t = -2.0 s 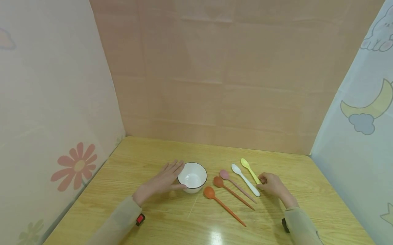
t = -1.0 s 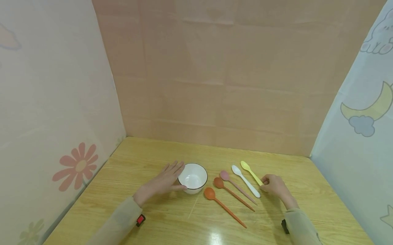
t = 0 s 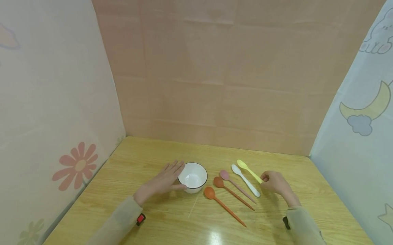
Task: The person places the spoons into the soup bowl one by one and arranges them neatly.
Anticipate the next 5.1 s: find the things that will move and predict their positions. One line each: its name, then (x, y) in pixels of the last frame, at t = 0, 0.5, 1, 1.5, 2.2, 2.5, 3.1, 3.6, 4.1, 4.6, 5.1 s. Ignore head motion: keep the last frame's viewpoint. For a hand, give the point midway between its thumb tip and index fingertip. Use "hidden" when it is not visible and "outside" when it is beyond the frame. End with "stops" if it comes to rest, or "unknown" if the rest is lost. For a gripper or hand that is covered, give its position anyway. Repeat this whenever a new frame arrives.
yellow plastic spoon: (251, 172) (247, 171) (244, 169) (240, 168) (233, 168) (231, 167) (228, 168) (224, 168) (220, 168) (217, 169) (211, 171)
right hand: (267, 186) (265, 183) (262, 181) (258, 180) (252, 179) (250, 179) (247, 179) (244, 177) (239, 176) (234, 177) (227, 178)

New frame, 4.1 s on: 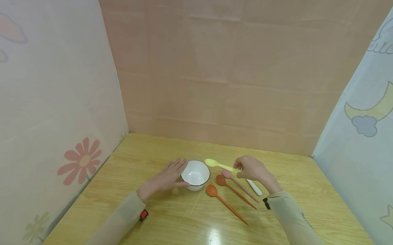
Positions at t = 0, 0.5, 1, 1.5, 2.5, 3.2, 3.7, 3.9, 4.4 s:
yellow plastic spoon: (222, 166) (219, 167) (214, 169) (210, 171) (205, 175) stops
right hand: (241, 174) (237, 175) (229, 176) (227, 178) (223, 180) stops

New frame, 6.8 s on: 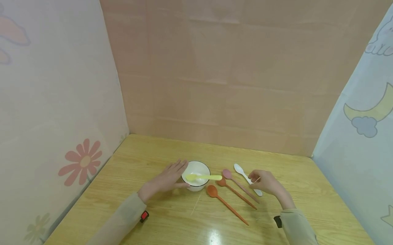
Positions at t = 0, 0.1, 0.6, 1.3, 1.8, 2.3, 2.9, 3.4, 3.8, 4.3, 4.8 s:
right hand: (254, 186) (254, 186) (258, 188) (259, 189) stops

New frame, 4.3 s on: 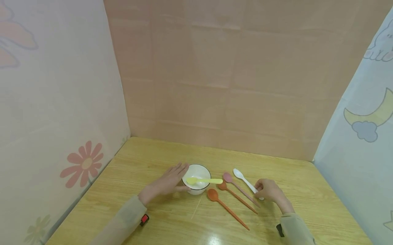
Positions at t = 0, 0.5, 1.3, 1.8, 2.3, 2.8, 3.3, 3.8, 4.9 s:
white plastic spoon: (248, 184) (247, 183) (244, 177) (239, 171) (235, 168) (231, 166) (227, 166) (224, 167) (216, 170)
right hand: (260, 196) (260, 195) (258, 189) (254, 183) (250, 179) (246, 177) (243, 176) (241, 176) (231, 178)

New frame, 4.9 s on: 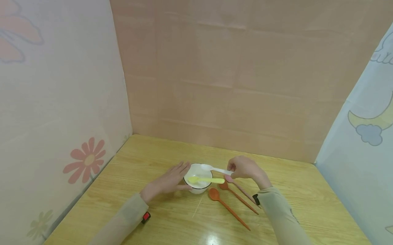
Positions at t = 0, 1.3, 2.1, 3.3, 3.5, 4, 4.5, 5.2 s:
white plastic spoon: (218, 170) (210, 175) (207, 176) stops
right hand: (233, 178) (226, 179) (223, 180) (220, 180) (221, 179) (224, 180) (230, 180) (236, 186)

